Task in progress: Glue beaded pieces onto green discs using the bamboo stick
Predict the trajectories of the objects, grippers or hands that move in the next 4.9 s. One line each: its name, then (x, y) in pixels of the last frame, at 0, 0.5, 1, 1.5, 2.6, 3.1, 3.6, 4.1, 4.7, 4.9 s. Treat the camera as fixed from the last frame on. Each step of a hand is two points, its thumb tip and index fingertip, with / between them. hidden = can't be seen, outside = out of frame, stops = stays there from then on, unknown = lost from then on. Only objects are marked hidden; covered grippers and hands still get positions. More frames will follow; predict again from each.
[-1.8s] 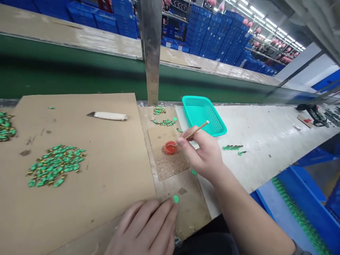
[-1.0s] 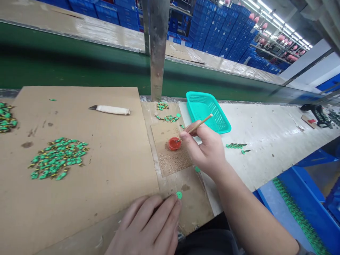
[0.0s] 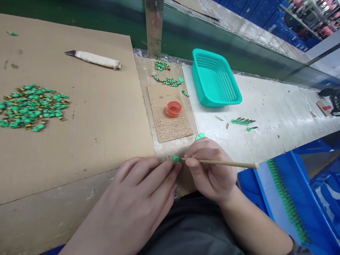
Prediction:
bamboo stick with metal tip: (219, 163) (219, 162) (203, 64) (194, 73) (220, 152) (214, 151) (262, 146) (204, 178) (216, 180) (215, 183)
green disc: (176, 159) (176, 159) (175, 159) (175, 159) (176, 159) (176, 158) (176, 159) (178, 164) stops
left hand: (172, 186)/(184, 167) (172, 186)/(183, 168) (172, 185)/(182, 169) (171, 185)/(180, 169) (171, 184)/(179, 171) (172, 185)/(181, 172) (172, 183)/(180, 168) (169, 184)/(181, 174) (28, 172)/(65, 160) outside
right hand: (188, 162)/(189, 170) (188, 160)/(189, 169) (183, 78)/(189, 96) (177, 84)/(186, 101) (190, 157)/(194, 163) (187, 155)/(191, 164) (229, 143)/(223, 146) (189, 172)/(181, 173) (201, 175)/(191, 175) (200, 178)/(190, 178)

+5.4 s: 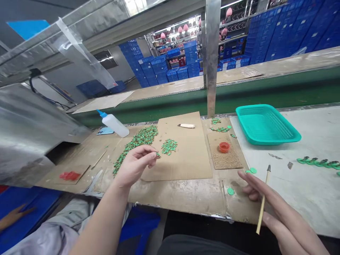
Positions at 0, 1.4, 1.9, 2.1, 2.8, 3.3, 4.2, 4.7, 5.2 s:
bamboo stick with metal tip: (263, 198) (269, 173) (280, 182) (292, 182) (259, 168) (261, 175) (255, 174) (245, 177) (290, 187)
green and gold beaded piece: (157, 154) (233, 183) (234, 185) (235, 184) (236, 185) (234, 185) hidden hidden (228, 182)
left hand: (156, 151)/(155, 154) (231, 184)/(232, 186) (233, 186)/(233, 187) (233, 186)/(233, 185) (235, 185)/(234, 182) (233, 185)/(231, 184) (233, 187)/(230, 189) (229, 187)/(228, 190) (226, 180)/(224, 182)
right hand: (262, 202)/(245, 177) (262, 184)/(262, 187) (269, 191)/(271, 196) (269, 192)/(271, 194) (243, 181)/(241, 180) (246, 182)/(245, 184) (239, 186)/(238, 191) (237, 186)/(236, 193) (259, 188)/(265, 196)

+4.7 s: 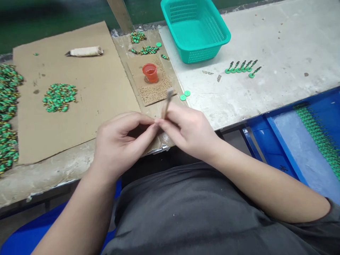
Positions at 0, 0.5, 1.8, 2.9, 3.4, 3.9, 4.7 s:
bamboo stick with metal tip: (167, 105) (210, 100) (165, 110) (210, 106) (215, 115) (264, 122) (272, 112)
green disc: (161, 125) (157, 126) hidden (156, 137) (170, 125) (240, 71) (244, 75)
green and gold beaded piece: hidden (152, 120) hidden (150, 129) (166, 119) (244, 67) (248, 72)
left hand: (156, 125)/(156, 129) (148, 118)/(148, 122) (154, 126)/(158, 129) (149, 117)/(152, 127) (168, 112)/(164, 122) (246, 63)/(241, 70) (194, 70)/(183, 80)
right hand: (157, 120)/(160, 128) (184, 112)/(190, 119) (152, 122)/(158, 130) (187, 114)/(188, 122) (196, 119)/(193, 127) (252, 122)/(245, 128) (270, 119)/(258, 102)

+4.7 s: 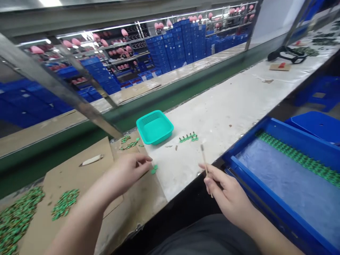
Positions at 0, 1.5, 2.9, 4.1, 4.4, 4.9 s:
bamboo stick with metal tip: (207, 171) (126, 146) (121, 154) (133, 188) (112, 155) (120, 151)
green disc: (155, 167) (133, 201) stops
left hand: (153, 160)/(151, 164) (127, 220)/(138, 206) (131, 222)/(139, 207) stops
right hand: (206, 177)/(197, 165) (118, 151)/(125, 152) (115, 164)/(117, 168) (125, 199)/(124, 202) (110, 168)/(115, 171) (115, 159)/(125, 162)

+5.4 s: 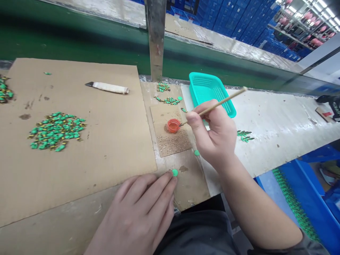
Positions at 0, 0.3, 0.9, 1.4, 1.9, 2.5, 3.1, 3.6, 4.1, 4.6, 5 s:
bamboo stick with metal tip: (212, 107) (206, 129) (214, 160) (208, 163) (220, 161) (203, 188) (201, 199) (210, 183) (209, 182) (217, 202) (212, 220)
green disc: (175, 173) (175, 173) (176, 172) (175, 171) (176, 172) (180, 177) (175, 181) (177, 178) stops
green and gold beaded piece: hidden hidden hidden hidden hidden hidden hidden hidden hidden outside (171, 243)
left hand: (169, 196)/(179, 182) (169, 197)/(179, 182) (171, 196)/(179, 183) (170, 197)/(179, 181) (170, 197)/(180, 183) (171, 198)/(182, 186) (169, 201)/(175, 190) (103, 203)/(112, 190) outside outside outside
right hand: (188, 114)/(191, 124) (189, 134)/(191, 141) (191, 164)/(195, 171) (185, 169)/(190, 176) (195, 166)/(197, 171) (188, 182)/(185, 189) (187, 193)/(181, 197) (198, 187)/(192, 182) (198, 185)/(189, 181) (197, 207)/(190, 203) (174, 235)/(176, 247)

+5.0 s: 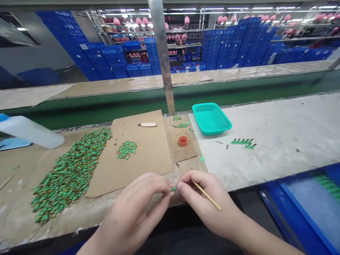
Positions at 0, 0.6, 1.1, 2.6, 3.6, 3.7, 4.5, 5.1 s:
bamboo stick with metal tip: (199, 186) (206, 184) (213, 156) (212, 154) (201, 152) (211, 153) (199, 157) (228, 163)
green and gold beaded piece: (174, 188) (181, 179) (186, 172) (191, 174) (191, 174) (190, 174) (188, 175) (187, 176)
left hand: (162, 192)/(171, 196) (179, 177)/(177, 179) (183, 172)/(185, 174) (189, 176)/(191, 176) (189, 175)/(190, 176) (189, 174)/(189, 176) (188, 174)/(187, 179) (185, 174)/(184, 176)
right hand: (175, 187)/(178, 197) (190, 181)/(185, 172) (206, 165)/(208, 154) (197, 169)/(198, 174) (191, 166)/(192, 172) (195, 166)/(198, 175) (189, 173)/(190, 178) (209, 170)/(211, 175)

